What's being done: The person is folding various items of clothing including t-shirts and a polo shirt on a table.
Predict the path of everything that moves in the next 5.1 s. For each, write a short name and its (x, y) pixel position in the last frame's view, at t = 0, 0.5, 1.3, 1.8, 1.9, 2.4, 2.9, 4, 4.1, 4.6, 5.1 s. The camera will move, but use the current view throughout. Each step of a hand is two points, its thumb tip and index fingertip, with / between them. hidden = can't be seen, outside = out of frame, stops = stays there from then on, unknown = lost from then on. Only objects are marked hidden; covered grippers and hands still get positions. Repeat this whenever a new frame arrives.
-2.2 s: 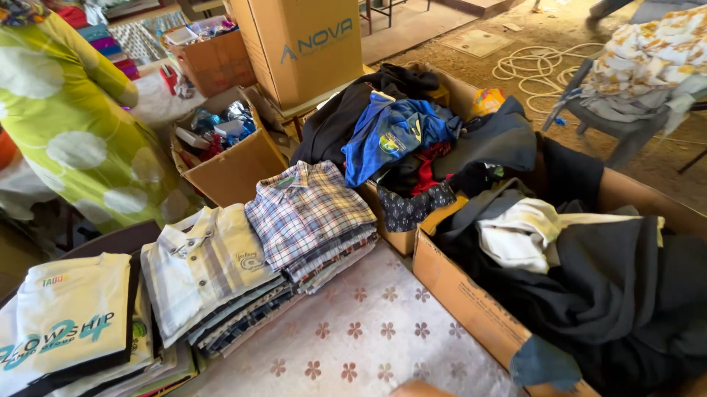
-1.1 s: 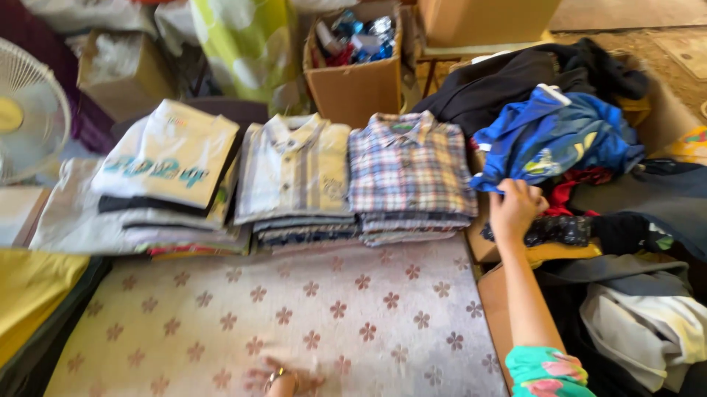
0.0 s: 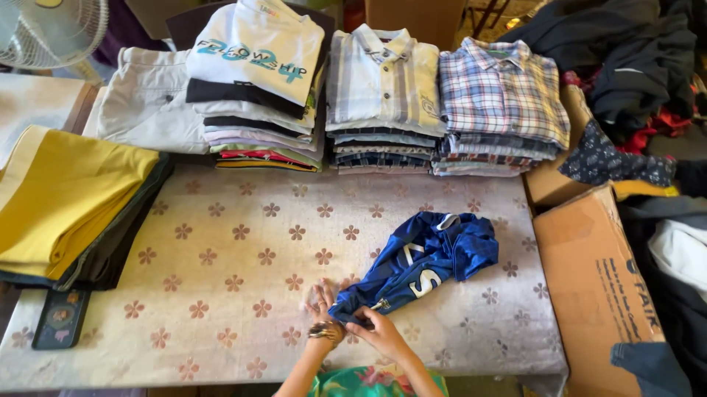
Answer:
blue sports jersey: (420, 259) (394, 252) (308, 274) (349, 296) (357, 294) (388, 303) (380, 292) (392, 216) (376, 224) (358, 255) (360, 289)
left hand: (355, 318)/(345, 287) (312, 279)/(323, 276) (241, 333)/(227, 286) (348, 325)/(342, 309) (354, 325)/(349, 310) (343, 343)/(336, 317) (346, 317)/(333, 309) (261, 242)/(257, 227) (252, 256)/(247, 240) (288, 272)/(299, 256) (293, 340)/(293, 331)
right hand: (350, 327)/(356, 322) (393, 257)/(399, 246) (431, 237)/(433, 236) (389, 308)/(412, 266) (368, 322)/(372, 290) (479, 278)/(481, 272) (341, 323)/(332, 288) (593, 220)/(587, 210) (593, 239)/(576, 232) (454, 304)/(466, 284) (473, 379)/(472, 368)

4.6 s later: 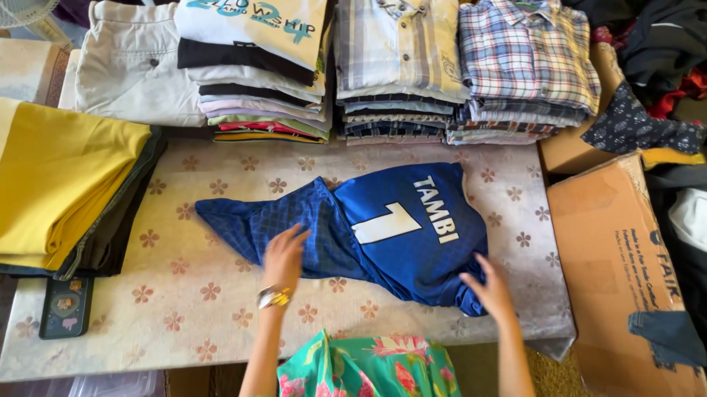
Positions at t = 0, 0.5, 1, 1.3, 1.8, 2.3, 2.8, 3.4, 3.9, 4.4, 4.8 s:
blue sports jersey: (370, 229) (370, 263) (363, 273) (356, 300) (353, 306) (363, 298) (363, 244) (360, 221) (357, 219) (360, 222) (353, 227)
left hand: (298, 249)/(308, 232) (305, 316)/(305, 307) (310, 272)/(299, 241) (296, 354)/(287, 305) (240, 278)/(234, 255) (232, 257)/(229, 253) (310, 240)/(293, 215) (301, 197)/(286, 177) (299, 195)/(285, 174) (279, 265)/(267, 255) (216, 285)/(207, 285)
right hand: (464, 275)/(477, 255) (480, 344)/(478, 334) (423, 233)/(438, 206) (432, 310)/(448, 277) (410, 249)/(415, 225) (438, 238)/(443, 230) (412, 233)/(430, 210) (403, 183)/(418, 163) (411, 178)/(421, 166) (452, 306)/(480, 298) (500, 319)/(505, 311)

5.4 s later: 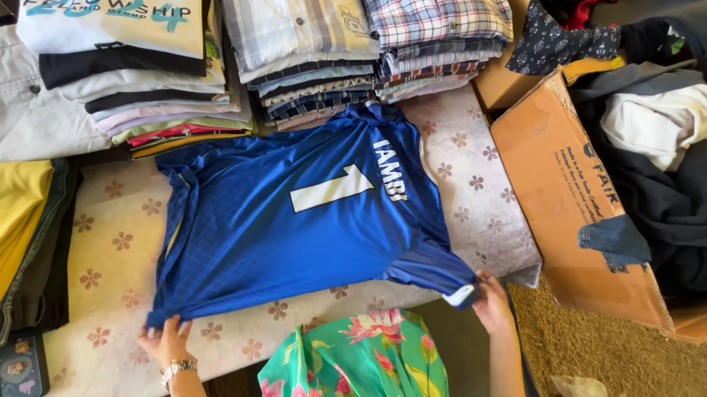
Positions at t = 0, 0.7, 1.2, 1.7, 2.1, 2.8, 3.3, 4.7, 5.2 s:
blue sports jersey: (304, 215) (303, 227) (305, 219) (307, 205) (308, 206) (307, 232) (314, 218) (320, 223) (324, 224)
left hand: (178, 315)/(150, 317) (182, 316)/(152, 311) (240, 248)/(220, 230) (241, 221)/(224, 204) (192, 306)/(156, 318) (179, 361)/(175, 360) (165, 315)/(151, 311) (176, 336)/(165, 335) (179, 325)/(160, 322)
right hand: (475, 285)/(474, 274) (460, 257)/(473, 248) (401, 198)/(414, 178) (410, 178)/(420, 161) (450, 272)/(470, 269) (481, 326)/(479, 312) (483, 233)/(481, 217) (471, 256)/(481, 245) (478, 241)/(486, 236)

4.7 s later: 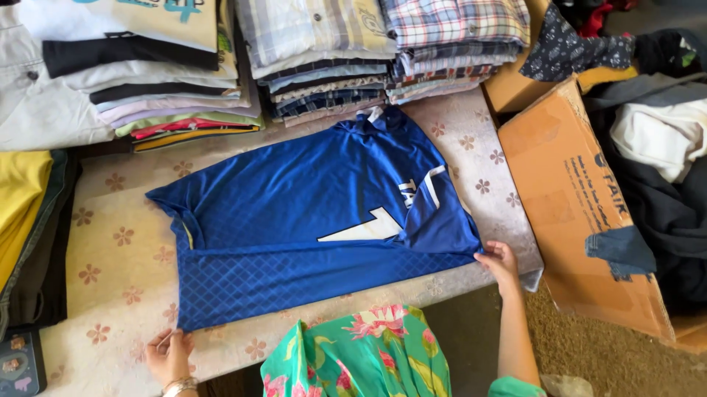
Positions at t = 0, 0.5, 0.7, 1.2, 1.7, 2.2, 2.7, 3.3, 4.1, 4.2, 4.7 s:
blue sports jersey: (326, 218) (331, 219) (328, 217) (337, 215) (332, 219) (344, 215) (334, 223) (328, 222) (335, 220) (336, 219) (335, 228)
left hand: (182, 330)/(171, 330) (187, 320)/(168, 317) (231, 258)/(220, 240) (121, 288)/(114, 281) (172, 213)/(155, 193) (140, 321)/(134, 316) (188, 316)/(178, 315) (203, 314)/(169, 304) (210, 328)/(195, 323) (219, 324)/(205, 316) (189, 351)/(174, 347)
right hand: (476, 253)/(486, 242) (485, 238)/(492, 233) (420, 223)/(435, 204) (415, 231)/(431, 207) (423, 223)/(431, 202) (425, 222)/(437, 206) (422, 224)/(430, 203) (440, 228)/(459, 209) (478, 253)/(483, 241) stops

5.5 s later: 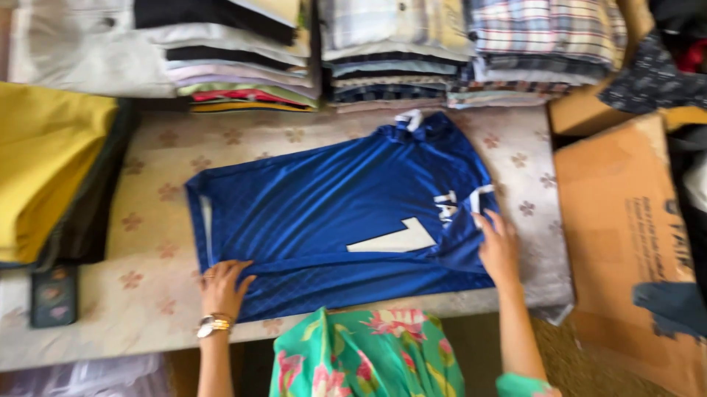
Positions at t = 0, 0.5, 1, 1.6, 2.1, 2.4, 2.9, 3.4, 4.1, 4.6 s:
blue sports jersey: (348, 226) (345, 221) (343, 217) (358, 225) (350, 222) (350, 215) (339, 211) (336, 200) (344, 219) (347, 236)
left hand: (254, 276)/(247, 261) (222, 289)/(204, 286) (229, 311)/(211, 315) (208, 311)/(200, 304) (259, 290)/(242, 267) (198, 247)/(187, 235) (229, 188)/(214, 160) (208, 145)/(207, 127) (197, 223)/(203, 211) (203, 230)/(200, 222)
right hand: (487, 242)/(478, 216) (452, 181)/(462, 164) (498, 259)/(508, 268) (520, 257)/(539, 252) (421, 217)/(433, 191) (493, 189)/(506, 174) (443, 158)/(453, 135) (422, 115)/(428, 106) (499, 193)/(498, 180) (505, 193)/(507, 189)

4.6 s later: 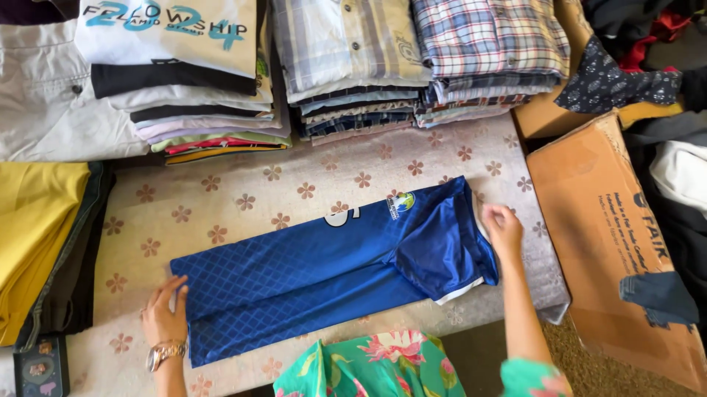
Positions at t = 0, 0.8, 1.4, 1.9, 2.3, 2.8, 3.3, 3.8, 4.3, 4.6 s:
blue sports jersey: (337, 273) (335, 273) (332, 268) (325, 267) (327, 269) (321, 272) (334, 268) (320, 273) (330, 270) (351, 263)
left hand: (191, 288)/(187, 279) (186, 262)/(173, 263) (219, 267)/(197, 248) (352, 269)/(346, 261) (419, 293)/(423, 281) (408, 259)/(408, 257) (315, 287)/(303, 262) (408, 268)/(399, 263) (344, 277)/(341, 271) (212, 308)/(184, 325)
right hand: (486, 210)/(487, 207) (455, 177)/(469, 168) (426, 196)/(443, 174) (479, 252)/(487, 245) (474, 273)/(482, 266) (477, 242)/(484, 234) (426, 247)/(435, 223) (457, 247)/(462, 244) (412, 250)/(425, 229) (359, 278)/(368, 246)

